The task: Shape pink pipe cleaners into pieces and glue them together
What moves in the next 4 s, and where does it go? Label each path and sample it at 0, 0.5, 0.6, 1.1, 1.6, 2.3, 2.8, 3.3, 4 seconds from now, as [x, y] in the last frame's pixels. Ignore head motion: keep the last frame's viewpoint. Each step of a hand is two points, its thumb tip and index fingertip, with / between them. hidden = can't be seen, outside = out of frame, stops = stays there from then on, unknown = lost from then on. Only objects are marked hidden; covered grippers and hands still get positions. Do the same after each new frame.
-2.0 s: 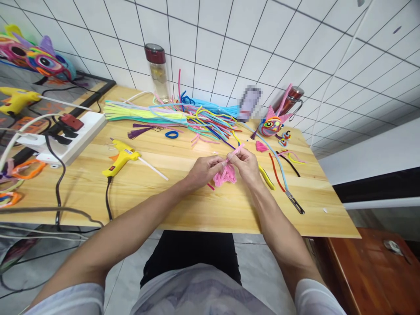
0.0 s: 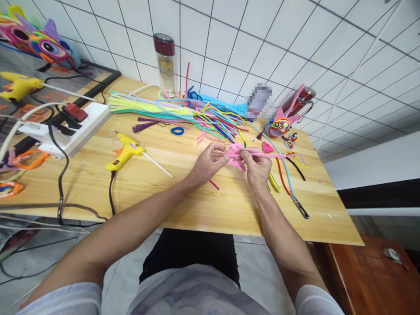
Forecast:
tangled pink pipe cleaner piece: [235, 157] [225, 154] [224, 154] [224, 155] [223, 159] [226, 173] [219, 170] [220, 172] [222, 180]
long pink pipe cleaner: [264, 155] [242, 168] [240, 168] [240, 168] [231, 171] [239, 183] [251, 169] [264, 154] [243, 138]
left hand: [231, 158]/[224, 153] [225, 153]/[220, 151] [222, 151]/[220, 152] [224, 152]/[222, 154] [222, 163]/[229, 156] [232, 163]/[226, 158] [228, 156]/[221, 155] [231, 161]/[231, 161] [235, 170]/[232, 166]
right hand: [240, 150]/[240, 152] [225, 163]/[223, 159] [221, 169]/[221, 157] [231, 173]/[222, 156] [231, 159]/[229, 149] [231, 160]/[231, 163] [227, 165]/[223, 157] [243, 150]/[239, 154] [238, 154]/[235, 156]

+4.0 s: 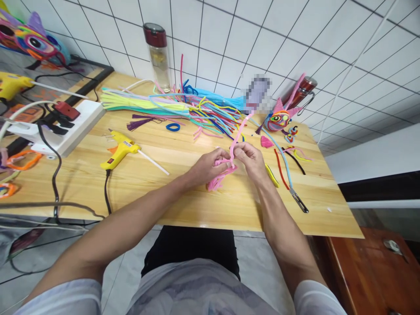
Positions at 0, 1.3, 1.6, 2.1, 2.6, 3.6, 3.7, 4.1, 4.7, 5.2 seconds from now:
tangled pink pipe cleaner piece: [219, 176] [228, 153] [222, 153] [231, 161] [229, 161] [227, 164] [226, 163] [222, 164] [221, 166] [229, 165]
long pink pipe cleaner: [240, 133] [267, 135] [267, 130] [271, 134] [253, 129] [256, 139] [257, 137] [247, 134] [257, 137] [255, 143]
left hand: [232, 165]/[229, 162] [225, 146]/[217, 141] [218, 157]/[220, 140] [222, 161]/[224, 149] [224, 157]/[222, 158] [223, 159]/[223, 157] [222, 158]/[224, 157] [217, 159]/[221, 158] [217, 152]/[218, 153] [226, 152]/[221, 155]
right hand: [234, 149]/[231, 151] [241, 148]/[242, 148] [247, 143]/[247, 147] [255, 139]/[255, 145] [236, 146]/[236, 150] [227, 150]/[225, 153] [227, 150]/[226, 150] [225, 152]/[226, 150] [232, 149]/[232, 149] [243, 143]/[245, 142]

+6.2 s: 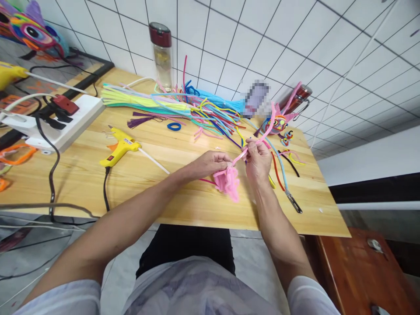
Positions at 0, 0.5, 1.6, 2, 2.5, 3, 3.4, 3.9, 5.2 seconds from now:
tangled pink pipe cleaner piece: [227, 182] [221, 185] [218, 193] [218, 198] [219, 197] [221, 195] [222, 194] [223, 175] [234, 168]
long pink pipe cleaner: [262, 137] [262, 139] [265, 143] [272, 149] [271, 148] [266, 143] [266, 138] [219, 121] [260, 135]
left hand: [235, 166]/[231, 169] [233, 166]/[229, 167] [235, 169]/[238, 170] [241, 176]/[240, 176] unknown
right hand: [249, 141]/[246, 141] [250, 139]/[247, 142] [272, 134]/[263, 137] [282, 133]/[273, 134] [291, 133]/[282, 142] [269, 137]/[259, 137] [267, 134]/[263, 136] [225, 164]/[225, 151] [232, 151]/[233, 154]

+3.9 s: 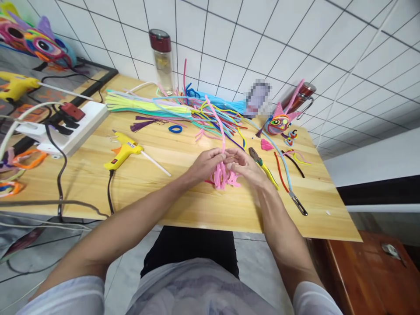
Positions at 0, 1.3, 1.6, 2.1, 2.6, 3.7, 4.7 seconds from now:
tangled pink pipe cleaner piece: [223, 177] [234, 170] [235, 169] [228, 176] [231, 190] [233, 183] [244, 205]
long pink pipe cleaner: [219, 123] [260, 136] [261, 136] [263, 142] [271, 130] [298, 130] [307, 143]
left hand: [229, 156]/[229, 158] [227, 165]/[226, 166] [227, 169]/[225, 168] [229, 162]/[225, 167] [235, 175]/[227, 182] [238, 179]/[234, 175] [259, 185]/[251, 190]
right hand: [225, 166]/[225, 153] [232, 152]/[233, 156] [233, 151]/[235, 154] [231, 151]/[230, 157] [259, 139]/[244, 159] [301, 130]/[275, 152] [285, 148]/[264, 155]

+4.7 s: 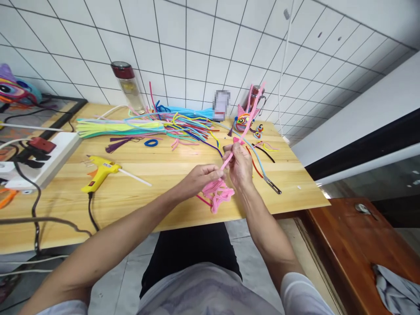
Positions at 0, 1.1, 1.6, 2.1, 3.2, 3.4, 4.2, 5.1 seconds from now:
tangled pink pipe cleaner piece: [218, 193] [220, 195] [219, 192] [220, 191] [201, 153] [206, 156] hidden [192, 155]
long pink pipe cleaner: [246, 131] [246, 127] [288, 143] [286, 159] [280, 156] stops
short magenta pipe cleaner: [203, 200] [203, 200] [203, 200] [203, 200] [203, 200] [203, 200] [191, 182] [192, 184]
left hand: [225, 173]/[223, 180] [228, 181]/[220, 186] [221, 176]/[220, 172] [216, 181]/[219, 179] [200, 158]/[194, 143] [205, 168]/[206, 158] unknown
right hand: [237, 139]/[227, 149] [232, 139]/[225, 142] [287, 145]/[283, 151] [293, 147]/[289, 154] [203, 143]/[207, 147] [205, 145]/[208, 149] [197, 180]/[196, 182] [201, 149]/[202, 147]

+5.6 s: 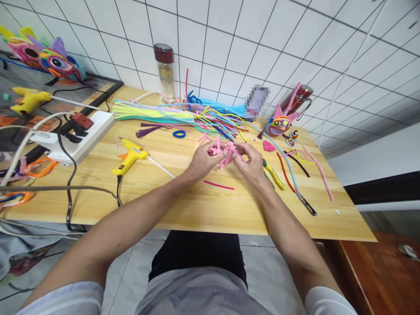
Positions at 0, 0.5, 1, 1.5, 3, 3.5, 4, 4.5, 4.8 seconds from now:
tangled pink pipe cleaner piece: [223, 154] [223, 156] [221, 163] [222, 164] [217, 167] [220, 165] [222, 168] [225, 161] [220, 157]
left hand: [230, 152]/[226, 152] [228, 157]/[226, 138] [223, 159]/[223, 159] [227, 158]/[223, 160] [223, 155]/[221, 159] [232, 153]/[225, 155] [223, 157]/[222, 160] [227, 152]/[225, 158] [222, 150]/[223, 152]
right hand: [231, 154]/[230, 147] [227, 156]/[228, 156] [224, 160]/[226, 159] [227, 153]/[230, 158] [223, 159]/[228, 160] [226, 156]/[229, 158] [229, 160]/[232, 166] [229, 157]/[231, 164] [227, 154]/[229, 160]

